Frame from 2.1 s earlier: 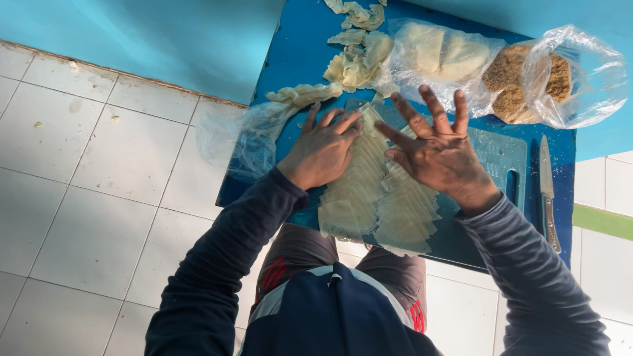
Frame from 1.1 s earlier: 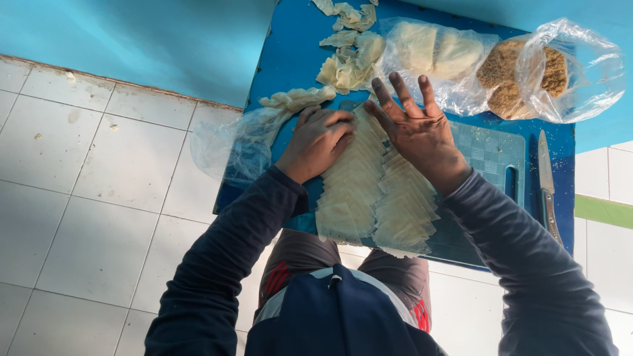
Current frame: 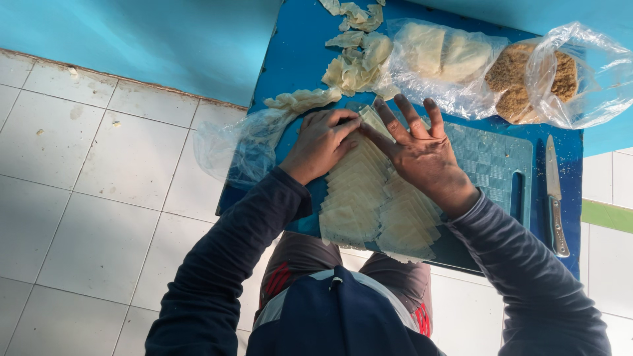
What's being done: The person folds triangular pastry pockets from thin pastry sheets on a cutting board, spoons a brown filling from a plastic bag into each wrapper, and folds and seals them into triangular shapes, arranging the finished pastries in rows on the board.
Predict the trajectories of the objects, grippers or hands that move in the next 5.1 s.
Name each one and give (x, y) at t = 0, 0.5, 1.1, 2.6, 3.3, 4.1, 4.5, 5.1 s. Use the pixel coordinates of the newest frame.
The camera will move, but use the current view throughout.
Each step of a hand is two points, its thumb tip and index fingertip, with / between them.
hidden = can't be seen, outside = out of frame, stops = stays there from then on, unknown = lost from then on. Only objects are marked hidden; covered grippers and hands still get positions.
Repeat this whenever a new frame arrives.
left hand: (355, 145)/(361, 121) (357, 145)/(360, 119) (351, 106)/(350, 80) (344, 91)/(343, 81) (343, 93)/(335, 77) (390, 221)/(393, 187) (385, 223)/(385, 189) (390, 223)/(385, 194)
right hand: (403, 132)/(361, 123) (403, 119)/(365, 103) (430, 136)/(402, 116) (367, 114)/(355, 90) (397, 148)/(377, 130) (431, 237)/(403, 216) (445, 219)/(414, 200) (433, 216)/(401, 203)

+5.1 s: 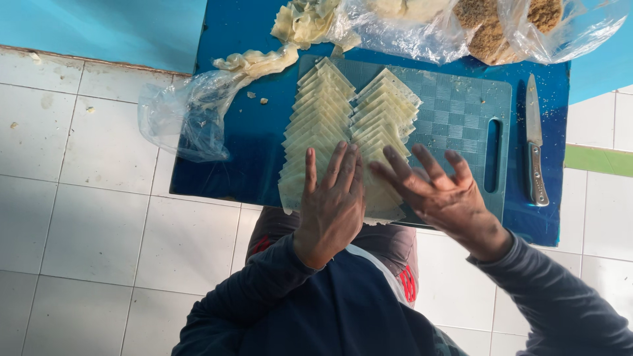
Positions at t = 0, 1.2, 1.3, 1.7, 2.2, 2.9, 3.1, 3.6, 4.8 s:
left hand: (363, 187)/(357, 157) (358, 162)/(358, 158) (358, 158)/(360, 151) (360, 148)/(362, 139) (359, 151)/(366, 129) (302, 44)/(293, 29) (306, 42)/(299, 27) (299, 44)/(294, 31) (371, 136)/(365, 100)
right hand: (410, 176)/(373, 165) (418, 139)/(374, 123) (421, 136)/(377, 118) (435, 112)/(384, 99) (456, 114)/(417, 88) (362, 88)/(334, 64) (335, 68)/(313, 41) (332, 72)/(315, 51) (427, 120)/(386, 100)

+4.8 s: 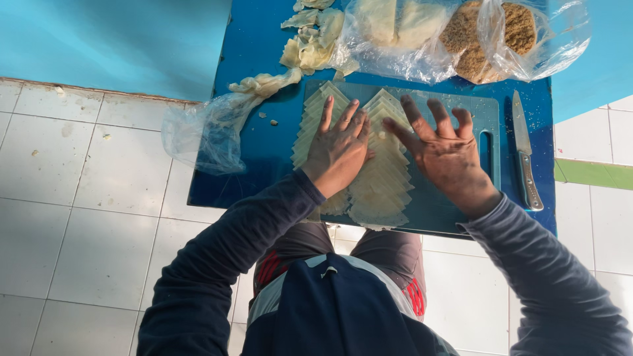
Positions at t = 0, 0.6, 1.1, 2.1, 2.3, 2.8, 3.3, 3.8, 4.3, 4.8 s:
torn triangular pastry sheet: hidden hidden hidden hidden hidden (310, 204) (304, 198) (303, 192) (345, 190) (425, 174)
left hand: (372, 151)/(365, 119) (364, 148)/(365, 123) (365, 150)/(364, 123) (370, 155)/(365, 123) (372, 156)/(366, 122) (384, 130)/(377, 106) (286, 180)/(283, 149) (294, 210)/(290, 183) (338, 193)/(333, 188) (334, 192)/(330, 180)
right hand: (424, 135)/(385, 117) (412, 133)/(379, 125) (414, 110)/(382, 96) (424, 98)/(399, 89) (427, 107)/(399, 99) (434, 170)/(412, 152) (309, 230)/(282, 211) (315, 213)/(304, 192) (356, 198)/(356, 161) (441, 169)/(453, 141)

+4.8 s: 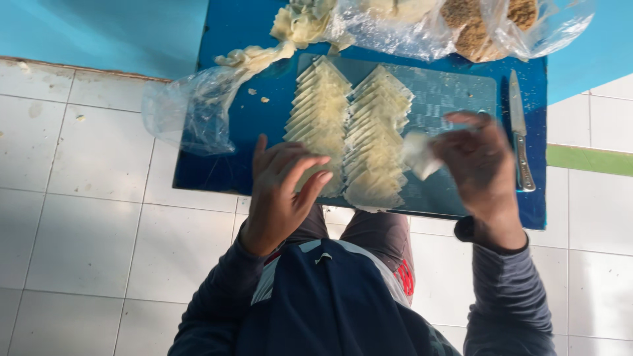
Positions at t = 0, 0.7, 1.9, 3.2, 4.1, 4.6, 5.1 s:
torn triangular pastry sheet: (420, 155) (431, 163) (437, 164) stops
small stack of triangular pastry sheets: hidden (371, 189) (375, 187) (427, 96) (441, 103) stops
small stack of triangular pastry sheets: hidden hidden hidden (320, 169) (320, 169) (326, 169) (361, 193)
left hand: (329, 174)/(325, 161) (343, 203)/(336, 182) (361, 177)/(360, 160) (331, 185)/(326, 173) (308, 176)/(297, 163) (316, 171)/(312, 156) (352, 188)/(351, 169)
right hand: (437, 150)/(450, 121) (426, 187)/(447, 161) (382, 184)/(403, 158) (442, 89)/(469, 58) (366, 186)/(376, 164) (374, 193)/(386, 171) (378, 197)/(371, 153)

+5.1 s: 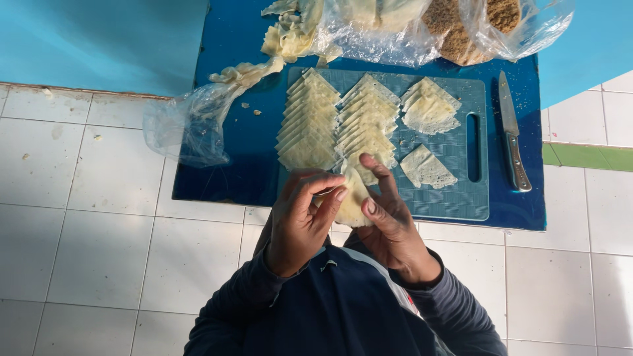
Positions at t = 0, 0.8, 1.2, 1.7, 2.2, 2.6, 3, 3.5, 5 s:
small stack of triangular pastry sheets: (350, 198) (428, 111) (433, 114) stops
single triangular pastry wrapper: hidden hidden (364, 168) (356, 167) (367, 162) (426, 140) (357, 186) (357, 188) (353, 191)
left hand: (342, 193)/(340, 175) (335, 188)/(327, 173) (339, 187)/(331, 169) (338, 186)/(336, 171) (351, 189)/(349, 170) (352, 188)/(349, 166) (339, 195)/(338, 175) (344, 202)/(340, 188) (344, 200)/(334, 185)
right hand: (369, 201)/(363, 159) (433, 120)/(457, 73) (445, 137)/(473, 94) (361, 185)/(359, 161) (383, 163)/(389, 138) (435, 145)/(455, 134) (370, 205)/(379, 193) (358, 230)/(356, 196) (380, 226)/(383, 195)

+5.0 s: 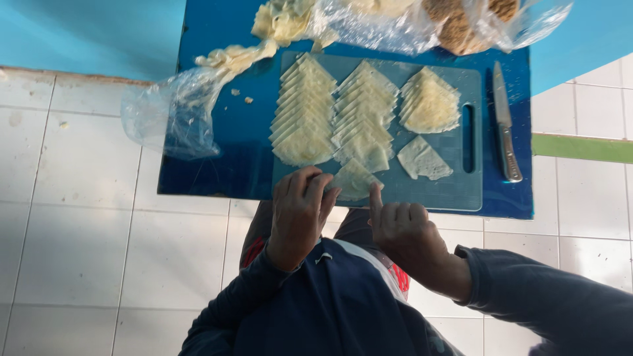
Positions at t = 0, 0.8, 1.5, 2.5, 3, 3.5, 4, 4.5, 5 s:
clear plastic bag of brown filling: (492, 21) (492, 21) outside (481, 9) stops
small clear plastic spoon: hidden hidden hidden (488, 28) (513, 19) (381, 166) (370, 177) (370, 179) (375, 169)
left hand: (338, 192)/(328, 177) (325, 186)/(320, 171) (320, 186)/(315, 173) (326, 191)/(320, 178) (327, 186)/(320, 174) (329, 183)/(323, 172) (332, 182)/(328, 171) stops
right hand: (374, 218)/(377, 187) (529, 34)/(541, 21) (493, 52)/(495, 51) (505, 29)/(501, 20) (531, 32)/(531, 21) (412, 172)/(408, 164) (394, 178)/(393, 177) (393, 179)/(392, 180) (405, 173)/(400, 167)

